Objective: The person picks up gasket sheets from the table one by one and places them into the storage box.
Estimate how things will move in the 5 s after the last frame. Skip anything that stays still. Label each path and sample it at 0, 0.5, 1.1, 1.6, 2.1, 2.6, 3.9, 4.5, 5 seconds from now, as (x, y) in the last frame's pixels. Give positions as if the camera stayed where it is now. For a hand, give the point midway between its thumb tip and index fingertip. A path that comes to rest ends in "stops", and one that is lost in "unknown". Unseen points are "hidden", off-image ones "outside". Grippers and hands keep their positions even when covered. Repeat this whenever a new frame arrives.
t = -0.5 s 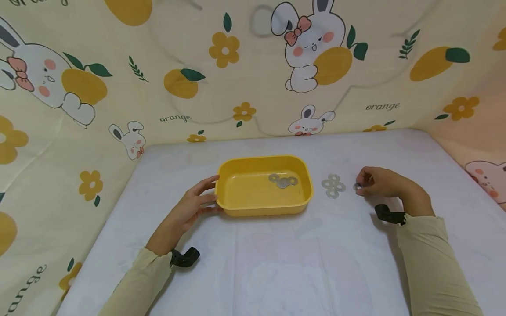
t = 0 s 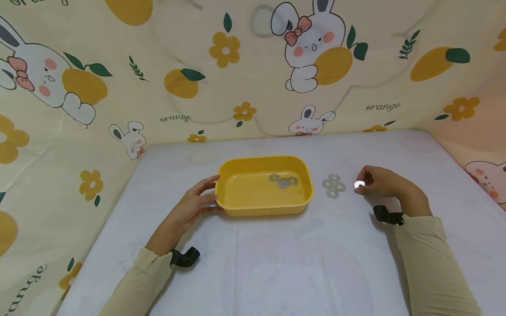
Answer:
gray metal washer: (360, 184) (360, 182) (357, 180) (348, 172) (335, 165) (319, 163) (283, 172) (271, 187) (271, 187)
right hand: (362, 186) (360, 184) (359, 181) (352, 174) (337, 168) (322, 166) (288, 174) (278, 176) (286, 173)

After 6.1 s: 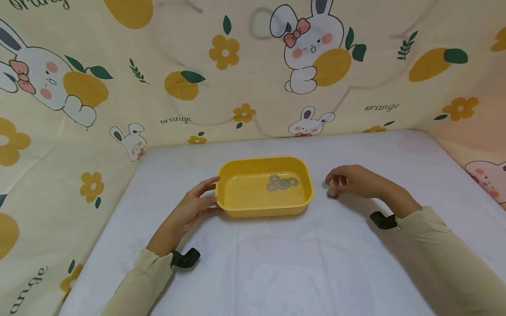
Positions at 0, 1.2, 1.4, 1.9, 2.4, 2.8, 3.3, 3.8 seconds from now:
gray metal washer: (332, 194) (333, 195) (334, 195) (337, 197) (334, 192) (333, 192) (333, 187) (330, 182)
right hand: (333, 189) (336, 197) (337, 197) (339, 200) (337, 197) (336, 196) (336, 191) (334, 186)

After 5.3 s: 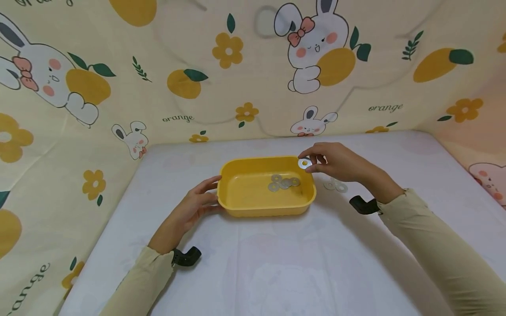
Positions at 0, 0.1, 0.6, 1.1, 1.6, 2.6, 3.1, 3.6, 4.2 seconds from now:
gray metal washer: (304, 163) (302, 163) (290, 160) (275, 157) (268, 163) (264, 182) stops
right hand: (308, 167) (305, 166) (293, 163) (278, 161) (270, 165) (275, 168) (287, 172) (300, 178) (326, 178)

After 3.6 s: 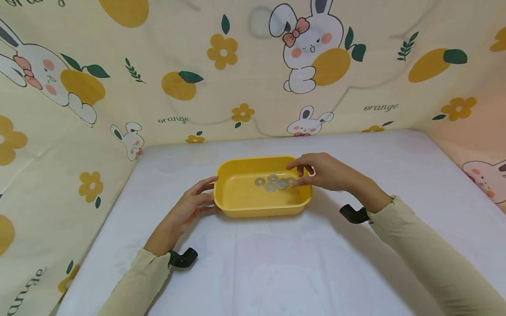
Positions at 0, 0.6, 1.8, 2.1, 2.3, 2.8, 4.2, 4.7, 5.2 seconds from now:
gray metal washer: (326, 185) (326, 185) (326, 189) (327, 190) (328, 190) (327, 190) (326, 185) (324, 180) (320, 176)
right hand: (296, 179) (322, 178) (329, 192) (329, 191) (329, 193) (329, 194) (329, 188) (327, 183) (323, 179)

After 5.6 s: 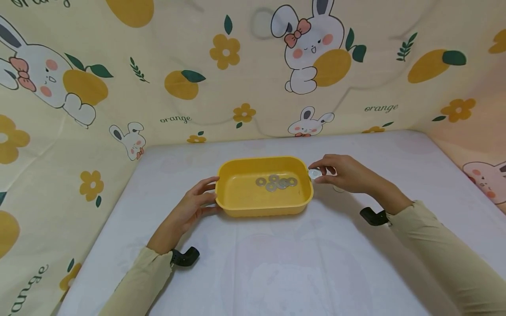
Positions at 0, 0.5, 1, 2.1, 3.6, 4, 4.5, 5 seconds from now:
gray metal washer: (315, 174) (300, 171) (284, 173) (262, 183) stops
right hand: (317, 176) (302, 173) (287, 177) (266, 183) (328, 173) (339, 180) (344, 187) (341, 187)

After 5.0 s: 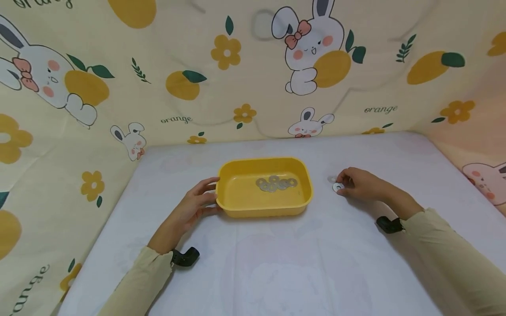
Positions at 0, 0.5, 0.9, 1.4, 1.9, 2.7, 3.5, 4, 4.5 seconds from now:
gray metal washer: (338, 187) (336, 186) (334, 187) (333, 186) (330, 184) (326, 177) (316, 167) (300, 172) (291, 187)
right hand: (341, 188) (338, 187) (335, 189) (335, 189) (333, 186) (330, 179) (319, 170) (304, 175) (297, 174)

